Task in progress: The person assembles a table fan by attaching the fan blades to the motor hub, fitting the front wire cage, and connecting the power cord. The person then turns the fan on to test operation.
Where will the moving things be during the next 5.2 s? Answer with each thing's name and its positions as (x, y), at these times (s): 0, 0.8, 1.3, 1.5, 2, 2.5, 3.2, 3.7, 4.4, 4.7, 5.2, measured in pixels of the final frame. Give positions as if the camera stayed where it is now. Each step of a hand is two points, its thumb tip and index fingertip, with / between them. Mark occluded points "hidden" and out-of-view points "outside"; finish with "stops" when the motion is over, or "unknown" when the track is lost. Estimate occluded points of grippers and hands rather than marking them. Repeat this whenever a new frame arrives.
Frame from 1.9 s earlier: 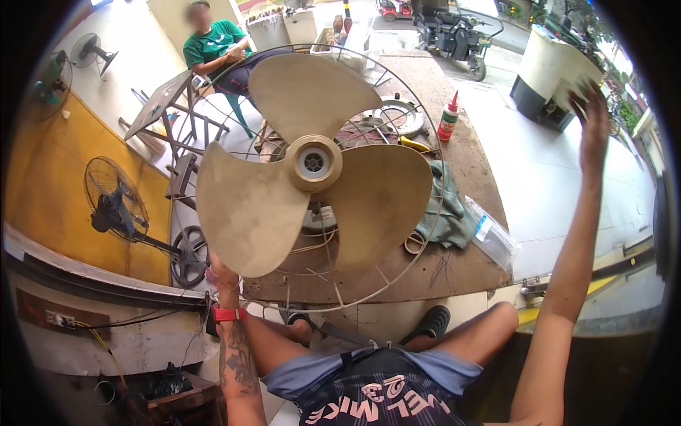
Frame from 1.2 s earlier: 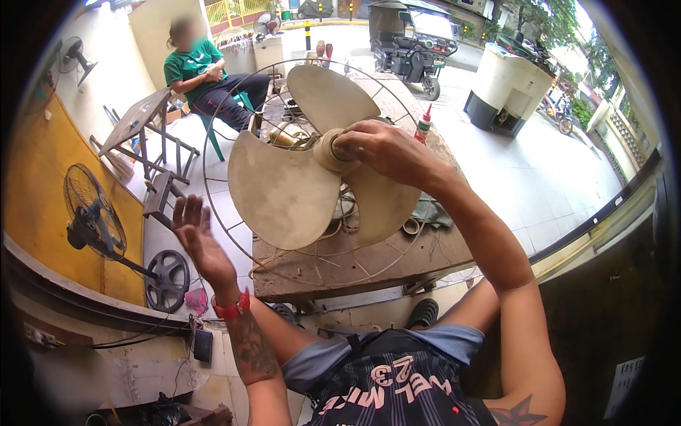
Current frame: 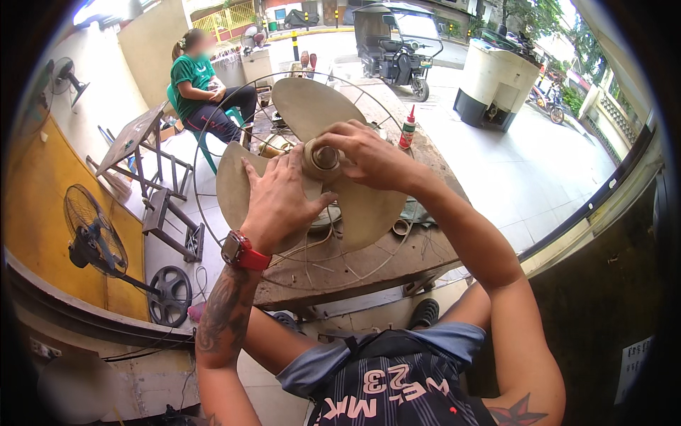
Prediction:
table fan with three beige blades and rear wire cage: (317, 173) (314, 174) (318, 173) (315, 172) (315, 170) (313, 173) (297, 171) (298, 174) (293, 174) (278, 180) (280, 189)
small beige blade cap nut: (326, 158) (318, 156) (325, 156) (321, 158) (321, 158) (317, 157) (311, 156) (321, 158) stops
grey-green cloth rag: (418, 213) (418, 213) (418, 213) (418, 213) (418, 213) (418, 213) (418, 213) (418, 213) (391, 185) (390, 183) (384, 158)
left hand: (332, 196)/(299, 143) (329, 198)/(292, 147) (326, 200)/(292, 147) (324, 199)/(293, 146) (322, 200)/(294, 146) (316, 201)/(293, 147) (300, 192)/(290, 143) (353, 333)/(353, 319) (278, 276)/(262, 248) (272, 234)/(251, 205) (268, 238)/(252, 216)
right hand: (329, 162)/(323, 141) (314, 171)/(313, 148) (329, 166)/(317, 142) (327, 163)/(328, 151) (317, 166)/(317, 147) (311, 167)/(317, 150) (308, 161)/(312, 148) (405, 195)/(413, 177) (367, 175)/(373, 152) (348, 184)/(349, 157) (340, 154)/(339, 134)

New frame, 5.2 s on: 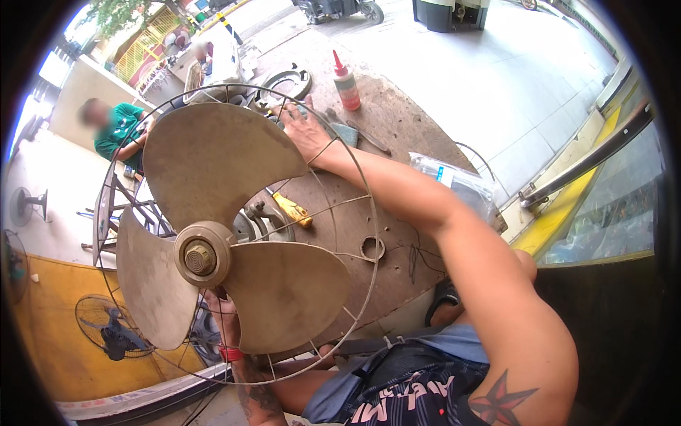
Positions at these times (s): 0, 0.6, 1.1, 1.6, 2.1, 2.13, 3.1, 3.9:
table fan with three beige blades and rear wire cage: (218, 245) (204, 244) (194, 222) (208, 224) (215, 248) (214, 248) (221, 233) (221, 233)
round wire fan grille with gold centre badge: (468, 173) (468, 173) (468, 173) (457, 179) (504, 141) (509, 141) hidden (519, 143)
left hand: (239, 289)/(213, 274) (231, 296)/(207, 283) (249, 274)/(227, 256) (249, 274)/(226, 254) (248, 297)/(222, 277) (248, 298)/(221, 278) unknown
right hand: (273, 156)/(262, 131) (292, 164)/(278, 156) (485, 178)/(485, 178) (447, 243)/(451, 237) (477, 105)/(486, 109) (485, 96)/(494, 101) (564, 305)/(597, 365) (616, 66)/(594, 64)

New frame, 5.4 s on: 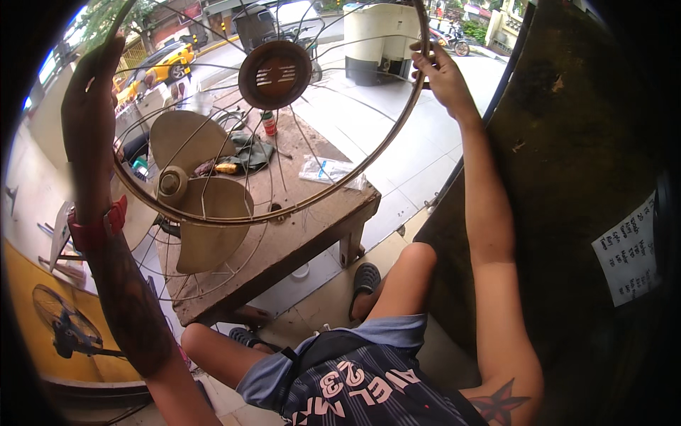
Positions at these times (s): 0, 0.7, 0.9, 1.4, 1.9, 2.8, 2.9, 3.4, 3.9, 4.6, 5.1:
round wire fan grille with gold centre badge: (275, 76) (259, 37) (268, 38) (267, 40) (275, 31) (283, 44) (283, 49) (285, 58) (291, 72) (289, 82) (284, 115)
left hand: (112, 50)/(115, 42) (97, 90)/(101, 92) (95, 98)/(98, 100) (88, 115)/(91, 111) (128, 143)/(128, 125) (147, 125)/(150, 121) (150, 126)/(151, 125) (155, 127)/(154, 125) (152, 56)/(159, 53) (145, 43)/(146, 47) (153, 54)/(153, 57)
right hand: (412, 54)/(409, 50) (320, 135)/(329, 128) (309, 143)/(319, 134) (320, 143)/(325, 137) (359, 124)/(368, 120) (396, 122)/(404, 113) (399, 123)/(405, 114) (406, 128)/(412, 116) (413, 139)/(418, 125) (427, 122)/(417, 125) (433, 116)/(418, 127)

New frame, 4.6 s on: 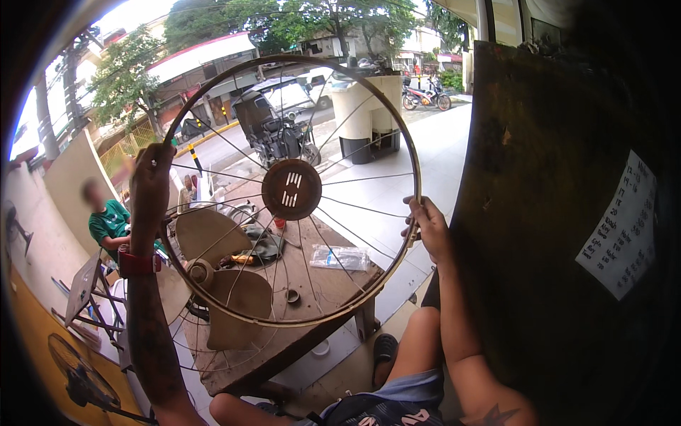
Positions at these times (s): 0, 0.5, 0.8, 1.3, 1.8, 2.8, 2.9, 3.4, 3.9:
round wire fan grille with gold centre badge: (292, 190) (292, 218) (295, 225) (281, 213) (261, 150) (195, 264) (197, 263) (207, 266) (211, 255)
left hand: (169, 150)/(169, 152) (176, 162)/(175, 162) (184, 162)/(179, 169) (163, 161)/(158, 152) (93, 168)/(107, 141) (117, 305)/(128, 306) (118, 307)/(128, 307) (128, 315)/(136, 315) (129, 309)/(136, 310)
right hand: (411, 202)/(404, 205) (414, 195)/(405, 207) (417, 196)/(408, 206) (427, 168)/(409, 156) (400, 116)/(388, 113) (276, 226)/(283, 240) (276, 229)/(283, 243) (280, 228)/(287, 243) (277, 221)/(282, 236)

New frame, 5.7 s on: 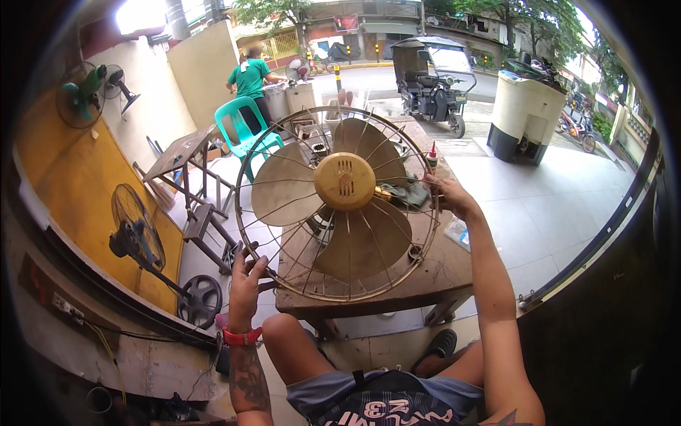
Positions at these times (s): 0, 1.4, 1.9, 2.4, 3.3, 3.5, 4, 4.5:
round wire fan grille with gold centre badge: (345, 182) (349, 178) (353, 176) (352, 172) (355, 169) (351, 171) (349, 170) (340, 165)
left hand: (263, 258)/(256, 246) (286, 281)/(274, 263) (297, 284)/(291, 273) (297, 291)/(295, 278) (323, 295)/(308, 282) (338, 293)/(324, 284) (331, 292)/(319, 283) (219, 143)/(226, 143)
right hand: (426, 175)/(426, 189) (429, 177)/(428, 179) (428, 178)/(428, 180) (425, 180)/(426, 180) (427, 174)/(425, 174) (428, 172)/(426, 172) (423, 170)/(422, 171) (424, 161)/(419, 168)

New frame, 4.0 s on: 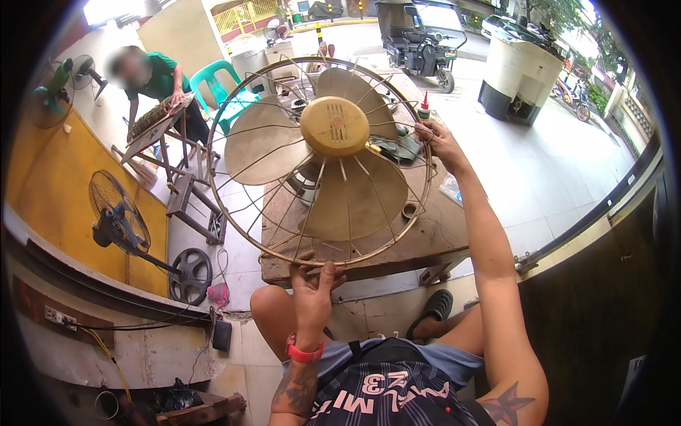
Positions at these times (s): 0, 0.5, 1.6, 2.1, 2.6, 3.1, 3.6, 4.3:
table fan with three beige blades and rear wire cage: (325, 149) (325, 149) (325, 137) (321, 134) (329, 134) (328, 136) (328, 129) (323, 145)
round wire fan grille with gold centre badge: (334, 128) (323, 123) (324, 153) (319, 156) (312, 162) (307, 166) (308, 164) (306, 155)
left hand: (320, 265)/(308, 254) (188, 112)/(197, 111) (290, 48)/(288, 58) (302, 60)/(301, 70) (323, 55)/(318, 70) (323, 54)/(314, 70) (327, 51)/(319, 66) (245, 45)/(247, 47)
right hand: (416, 126)/(414, 127) (417, 116)/(412, 124) (425, 127)/(418, 132) (423, 128)/(418, 131) (425, 124)/(420, 127) (375, 64)/(369, 65) (357, 72)/(359, 80) (420, 135)/(417, 127)

